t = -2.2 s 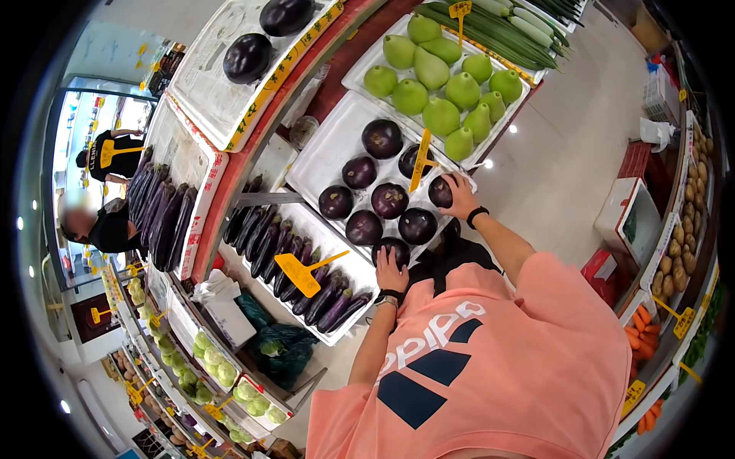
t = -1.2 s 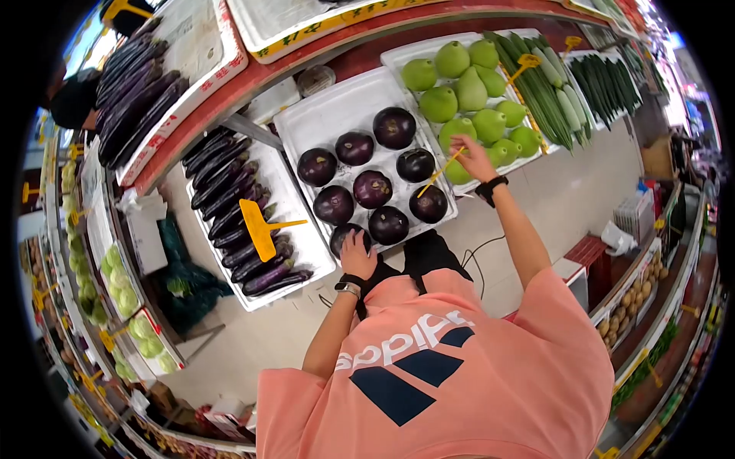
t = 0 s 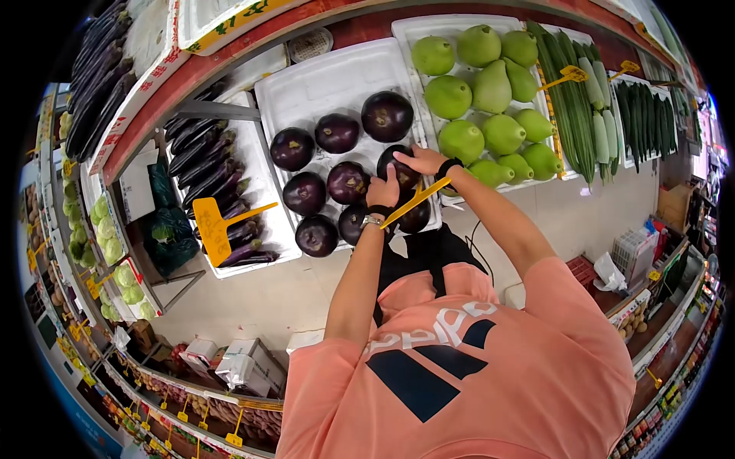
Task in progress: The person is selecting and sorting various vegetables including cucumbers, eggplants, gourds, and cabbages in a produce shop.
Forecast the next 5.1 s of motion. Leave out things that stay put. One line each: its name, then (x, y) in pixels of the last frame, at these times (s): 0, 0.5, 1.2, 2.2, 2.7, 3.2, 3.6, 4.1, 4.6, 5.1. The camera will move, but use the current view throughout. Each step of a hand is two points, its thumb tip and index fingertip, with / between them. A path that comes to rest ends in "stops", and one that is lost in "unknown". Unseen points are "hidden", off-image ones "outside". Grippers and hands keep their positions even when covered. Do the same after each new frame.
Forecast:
large round dark eggplant: outside outside outside (531, 205) (403, 223) (375, 202) (373, 207) (378, 206) stops
left hand: (395, 166)/(377, 181) (394, 196)/(381, 188) (373, 244)/(367, 240) (341, 252)/(338, 248) (351, 245)/(349, 242) (339, 247)/(339, 243) (328, 251)/(329, 248) (322, 239)/(326, 238) (307, 248)/(311, 245) (307, 246)/(311, 247)
right hand: (395, 155)/(415, 149) (459, 114)/(444, 99) outside (568, 265)/(552, 202) (390, 243)/(402, 207) (366, 230)/(357, 196) (363, 241)/(353, 205) (538, 170)/(543, 148) outside outside

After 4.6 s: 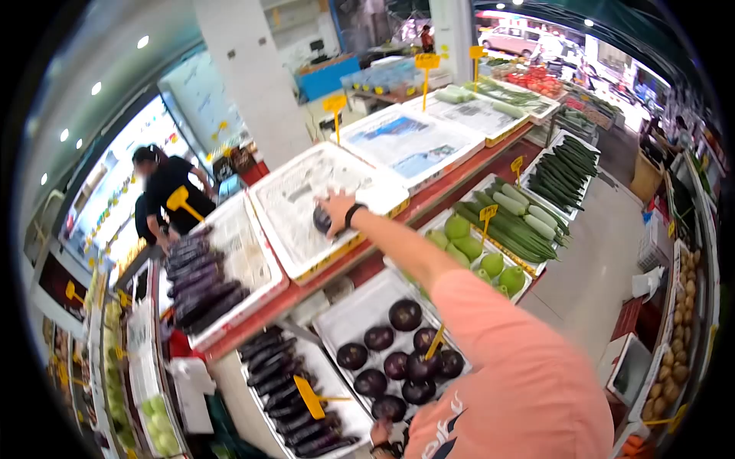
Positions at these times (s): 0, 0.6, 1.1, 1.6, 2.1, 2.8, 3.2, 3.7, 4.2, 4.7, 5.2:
large round dark eggplant: (326, 218) (341, 201) (478, 218) (497, 376) (386, 392) (387, 392) (391, 387) (391, 387) (391, 387) hidden hidden
left hand: (382, 419)/(385, 419) (382, 418)/(385, 420) (378, 418)/(379, 421) (384, 414)/(379, 418) (380, 418)/(380, 421) (391, 418)/(391, 418) (424, 419)/(421, 417) (483, 407)/(477, 408) (528, 338)/(523, 341) (561, 263)/(557, 264) (529, 239)/(525, 246)
right hand: (332, 239)/(317, 198) (329, 204)/(350, 183) (518, 212)/(477, 201) (512, 375)/(496, 364) (383, 407)/(380, 378) (399, 409)/(378, 386) (499, 433)/(500, 417) (584, 411)/(587, 405) (597, 380)/(596, 378) (604, 380)/(601, 383) (624, 319)/(622, 324)

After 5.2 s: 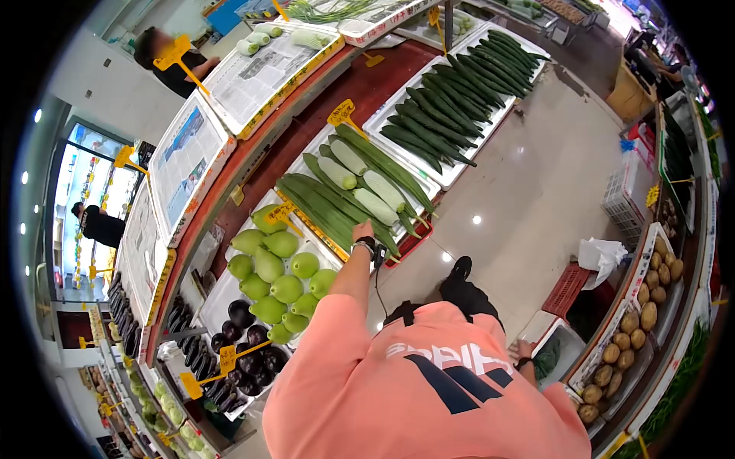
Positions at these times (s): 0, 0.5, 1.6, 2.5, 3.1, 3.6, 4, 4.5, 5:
pale zucchini in foam net: (376, 207) (372, 203) (315, 74) (296, 49) stops
pale zucchini in foam net: (385, 190) (385, 190) (385, 190) (385, 190) (381, 185) (349, 127) (271, 57) (284, 60) (284, 60)
left hand: (368, 219)/(368, 225) (389, 211)/(380, 224) (307, 80)/(318, 81) (309, 51)/(297, 54) (394, 186)/(372, 194) (340, 137)/(354, 135) (273, 56)/(276, 69) (291, 62)/(289, 67) (343, 173)/(334, 190)
right hand: (519, 336)/(516, 339) (553, 265)/(551, 267) (533, 265)/(531, 267) (520, 323)/(520, 324) (538, 273)/(536, 275) (534, 277)/(532, 279) (538, 263)/(536, 261) (527, 309)/(526, 309) (529, 262)/(528, 261)

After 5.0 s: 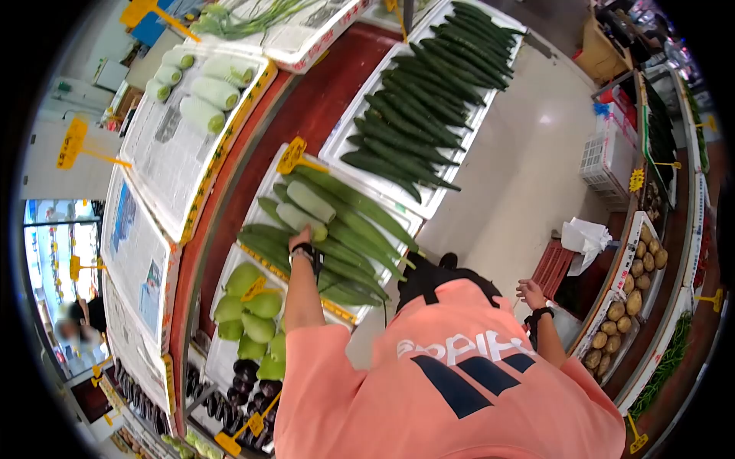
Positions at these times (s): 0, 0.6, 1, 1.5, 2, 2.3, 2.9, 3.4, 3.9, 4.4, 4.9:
pale zucchini in foam net: (301, 221) (302, 220) (238, 177) (189, 138) stops
pale zucchini in foam net: (311, 202) (311, 202) (311, 202) (311, 202) (311, 202) (308, 201) (291, 224) (157, 178) (173, 166) (166, 207) hidden
left hand: (310, 223)/(303, 239) (300, 218)/(310, 221) (220, 216)/(247, 187) (185, 139)/(194, 148) (310, 197)/(287, 197) (327, 197)/(300, 215) (288, 257)/(297, 237) (154, 180)/(165, 178) (187, 169)/(183, 180) (375, 353)/(371, 345) (375, 448)/(370, 442)
right hand: (521, 287)/(519, 283) (523, 312)/(521, 311) (520, 282)/(519, 281) (528, 285)/(525, 285) (532, 289)/(530, 290) (537, 285)/(535, 282) (532, 290)/(529, 289) (529, 257)/(526, 255) (532, 307)/(529, 306) (534, 269)/(531, 267) (422, 419)/(410, 415)

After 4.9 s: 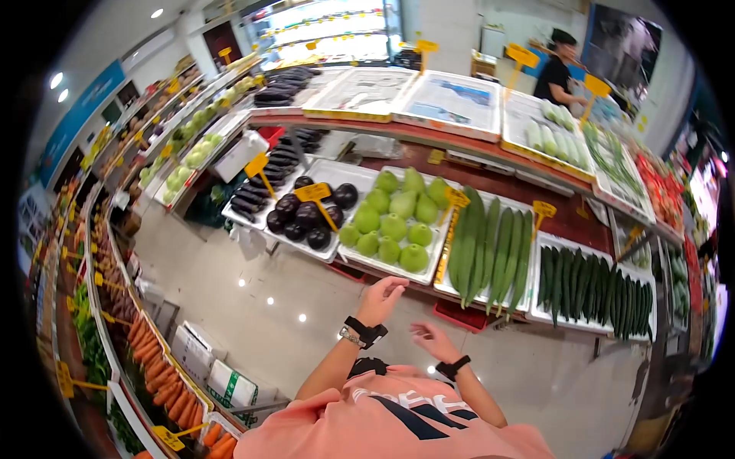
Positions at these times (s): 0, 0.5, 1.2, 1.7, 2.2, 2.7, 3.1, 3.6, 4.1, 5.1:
long purple eggplant: hidden hidden (271, 104) (271, 104) (271, 104) (267, 105) (275, 107) (274, 104) (255, 115) (256, 167)
left hand: (399, 288)/(404, 282) (232, 289)/(237, 285) (165, 295)/(167, 294) (149, 275)/(151, 277) (162, 186)/(164, 186) (200, 149)/(202, 149) (229, 129)/(231, 130) (256, 110)/(258, 111) (256, 113)/(259, 115) (252, 108)/(254, 109)
right hand: (415, 339)/(414, 328) (241, 331)/(237, 323) (194, 223)/(195, 227) (174, 199)/(175, 203) (201, 149)/(202, 150) (244, 94)/(247, 89) (258, 94)/(261, 92) (256, 98)/(257, 98) (236, 110)/(242, 113) (249, 160)/(247, 162)

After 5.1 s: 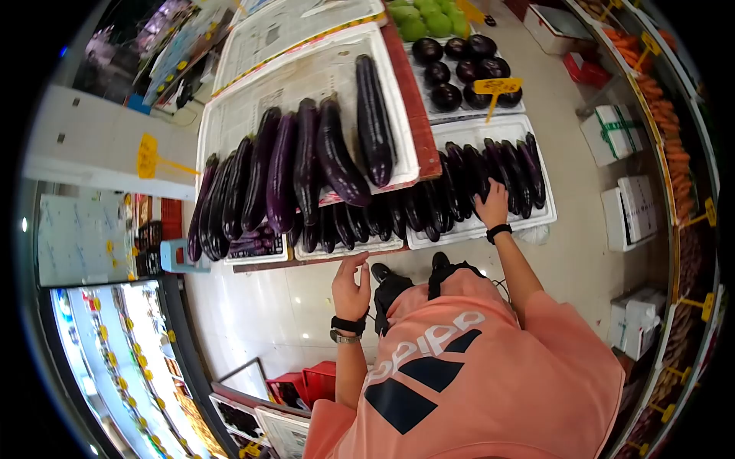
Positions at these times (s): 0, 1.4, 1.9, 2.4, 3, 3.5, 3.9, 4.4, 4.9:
curved long purple eggplant: (339, 156) (504, 114) (498, 165) (494, 165) (496, 177) (506, 183) stops
long dark eggplant: (307, 161) (307, 161) (307, 161) (307, 160) (315, 148) (317, 141) (466, 156) (483, 176) (456, 171)
left hand: (365, 265)/(366, 256) (360, 284)/(362, 276) (365, 270)/(365, 262) (314, 225)/(312, 224) (314, 184)/(338, 187) (312, 163)/(334, 169) (467, 235)/(462, 219) (448, 271)/(443, 252) (363, 286)/(365, 282)
right hand: (478, 194)/(491, 175) (504, 161)/(513, 128) (493, 186)/(505, 177) (495, 185)/(509, 174) (503, 208)/(511, 199) (503, 200)/(507, 190) (506, 215)/(507, 165) (480, 208)/(498, 178) (455, 199)/(461, 172)

